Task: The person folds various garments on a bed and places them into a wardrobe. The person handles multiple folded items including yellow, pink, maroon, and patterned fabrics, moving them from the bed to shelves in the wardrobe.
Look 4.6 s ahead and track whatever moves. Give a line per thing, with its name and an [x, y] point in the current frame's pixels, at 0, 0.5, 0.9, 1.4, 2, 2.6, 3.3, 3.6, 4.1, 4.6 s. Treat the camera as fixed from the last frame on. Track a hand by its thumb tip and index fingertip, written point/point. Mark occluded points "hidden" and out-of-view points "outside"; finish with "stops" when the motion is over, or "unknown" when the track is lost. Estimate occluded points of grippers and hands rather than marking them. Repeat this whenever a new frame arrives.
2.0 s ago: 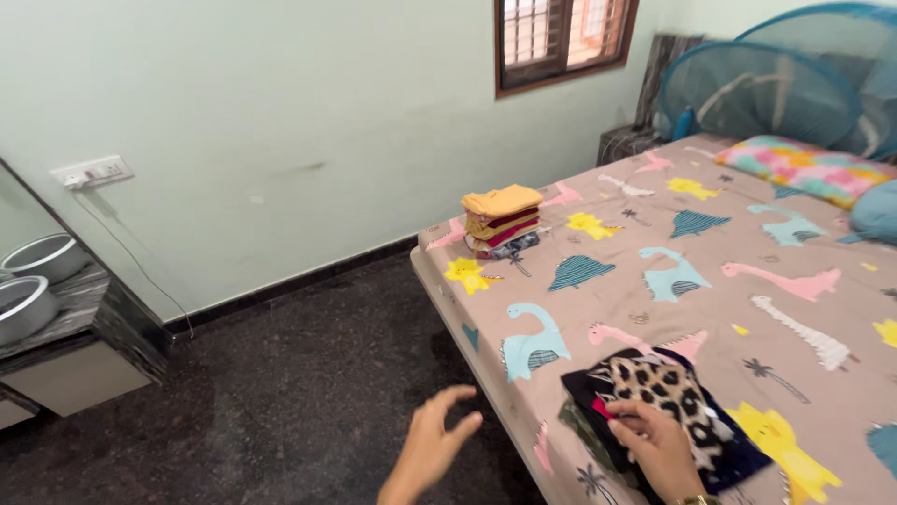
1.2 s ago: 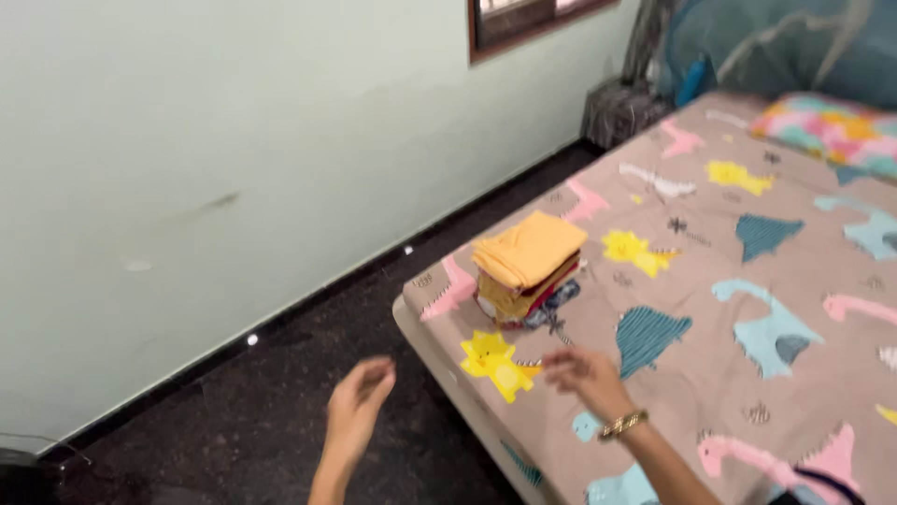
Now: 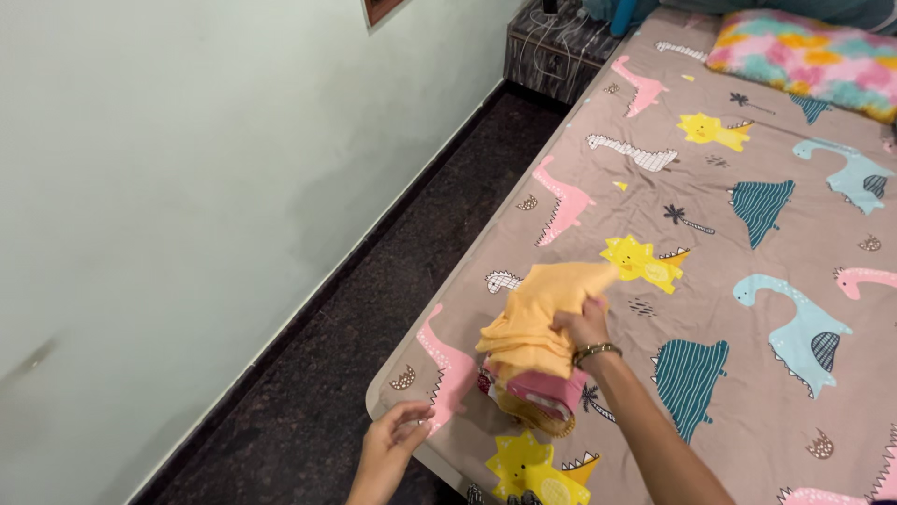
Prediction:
light yellow folded cloth: [547, 316] [430, 431] outside hidden hidden hidden hidden hidden hidden hidden
left hand: [429, 424]/[431, 407] [420, 377]/[461, 366] [532, 483]/[576, 484] outside unknown
right hand: [555, 315]/[555, 303] [484, 504]/[463, 487] outside outside unknown

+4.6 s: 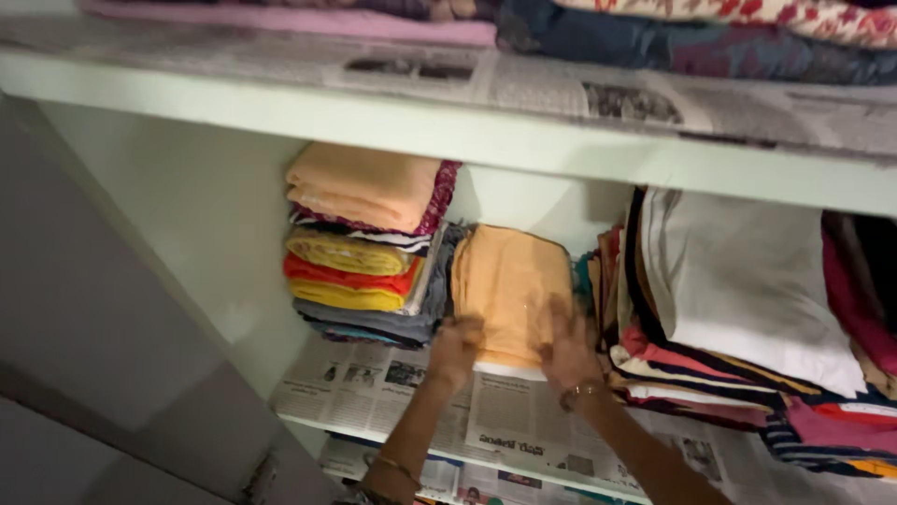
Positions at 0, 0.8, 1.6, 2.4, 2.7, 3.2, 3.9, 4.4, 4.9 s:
left hand: [472, 345]/[482, 320] outside unknown
right hand: [546, 356]/[551, 307] outside unknown

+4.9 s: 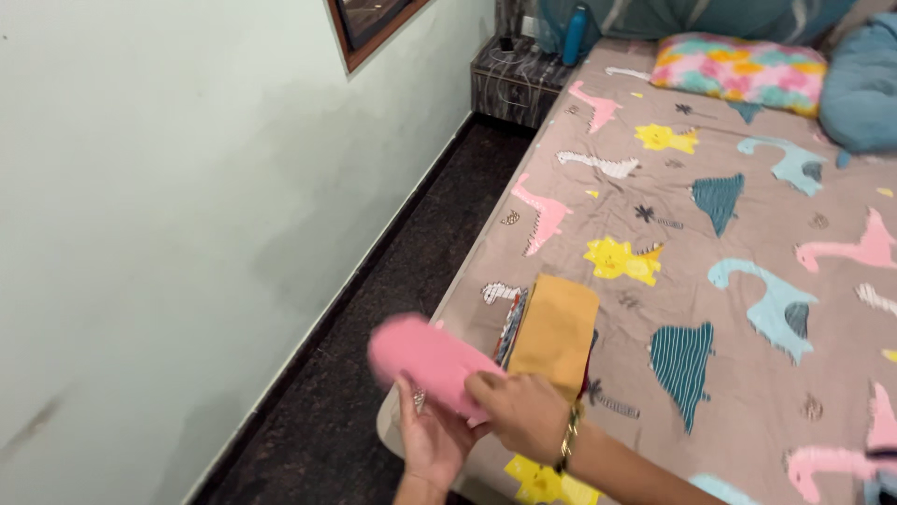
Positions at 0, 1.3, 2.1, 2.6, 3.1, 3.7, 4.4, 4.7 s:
left hand: [406, 379]/[458, 357] outside unknown
right hand: [489, 425]/[483, 396] outside unknown

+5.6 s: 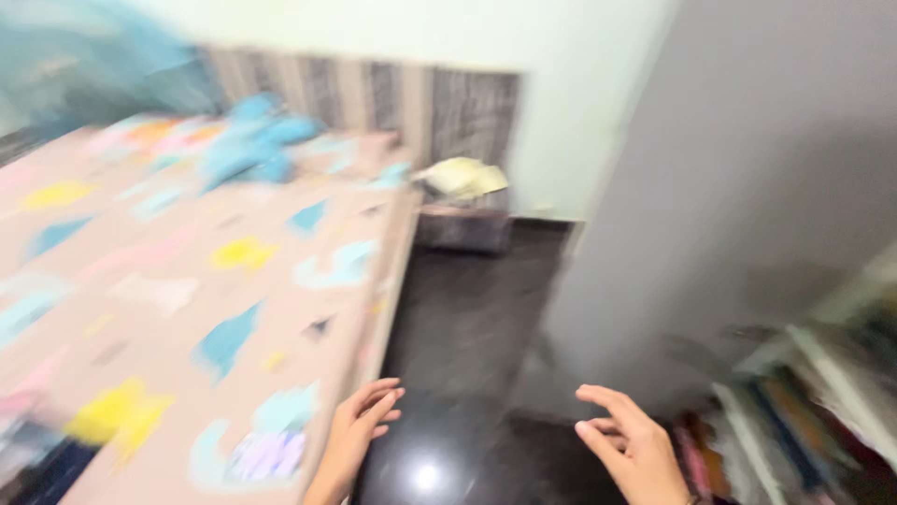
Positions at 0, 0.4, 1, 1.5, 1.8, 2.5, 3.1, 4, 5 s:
left hand: [387, 399]/[393, 388] outside outside outside outside outside outside outside outside
right hand: [587, 428]/[588, 395] outside outside outside outside outside outside outside unknown

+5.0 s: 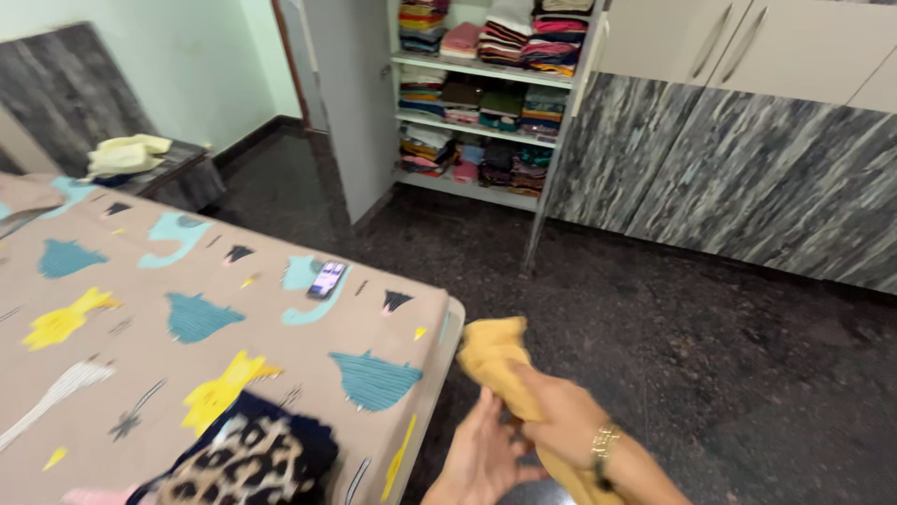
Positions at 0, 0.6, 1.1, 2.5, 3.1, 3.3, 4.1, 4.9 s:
mustard folded garment: [516, 386] [520, 155] [489, 103] [441, 50] [450, 35] [450, 35] [450, 35] hidden
left hand: [483, 394]/[520, 391] [499, 152]/[519, 157] [479, 106]/[488, 113] [433, 65]/[430, 59] [418, 69]/[415, 71] [408, 66]/[411, 72] [357, 95]/[355, 97] [453, 425]/[438, 443]
right hand: [526, 424]/[507, 355] [570, 174]/[548, 183] [505, 120]/[493, 123] [449, 58]/[457, 59] [448, 70]/[454, 69] [458, 63]/[459, 63] [416, 67]/[406, 67] [361, 259]/[342, 272]

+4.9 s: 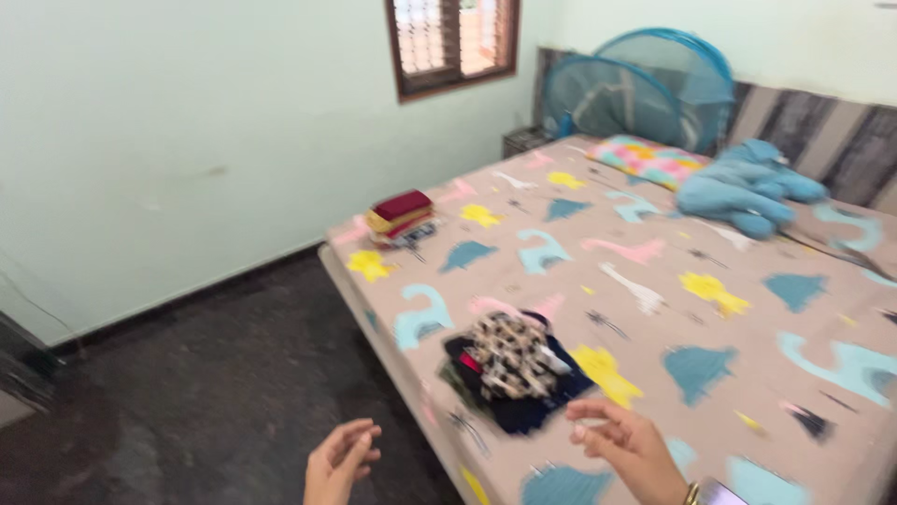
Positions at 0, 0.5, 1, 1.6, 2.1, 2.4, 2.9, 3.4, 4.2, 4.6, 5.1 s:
maroon folded garment: [401, 205] [401, 205] [401, 205] [401, 205] [418, 214] [416, 206] [328, 132] [313, 145] [265, 306] [370, 498] outside
left hand: [365, 435]/[370, 422] [301, 325]/[309, 322] [281, 239]/[288, 241] [313, 164]/[319, 169] [332, 173]/[339, 179] [330, 175]/[336, 182] [322, 155]/[341, 160] [334, 156]/[344, 165] [287, 312]/[321, 344] [370, 489]/outside outside
right hand: [587, 431]/[576, 406] [397, 313]/[395, 308] [364, 220]/[365, 222] [402, 210]/[403, 213] [417, 234]/[425, 244] [416, 218]/[422, 226] [339, 153]/[341, 146] [337, 160]/[339, 150] [268, 377]/[296, 411] outside unknown

